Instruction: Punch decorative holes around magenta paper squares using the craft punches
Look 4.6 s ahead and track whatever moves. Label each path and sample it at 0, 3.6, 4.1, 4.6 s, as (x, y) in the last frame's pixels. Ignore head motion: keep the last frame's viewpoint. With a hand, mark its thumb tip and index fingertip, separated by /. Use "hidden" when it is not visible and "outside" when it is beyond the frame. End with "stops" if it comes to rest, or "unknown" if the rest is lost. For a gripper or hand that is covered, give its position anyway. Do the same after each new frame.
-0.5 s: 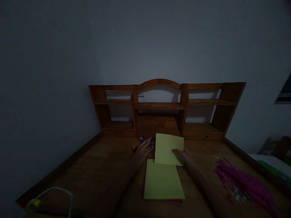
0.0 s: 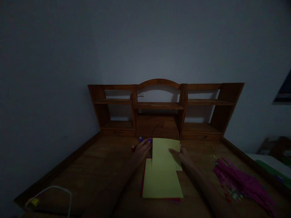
yellow paper square: (166, 154) outside (176, 165) (173, 153)
purple craft punch: (149, 142) (150, 143) (153, 148) (156, 154)
bunch of magenta paper strips: (241, 181) (241, 181) (241, 181) (231, 172)
right hand: (171, 149)/(169, 149) outside (183, 160)/(183, 161) (223, 174)/(228, 159)

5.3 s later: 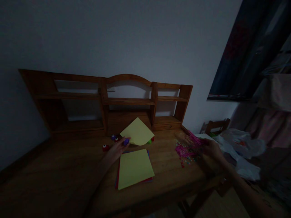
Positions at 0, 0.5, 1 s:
bunch of magenta paper strips: (192, 139) (197, 134) (184, 139)

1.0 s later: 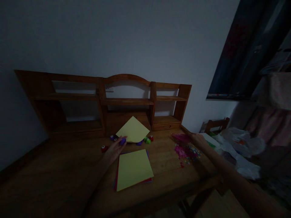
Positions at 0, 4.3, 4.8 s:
bunch of magenta paper strips: (183, 139) (183, 147) (183, 147)

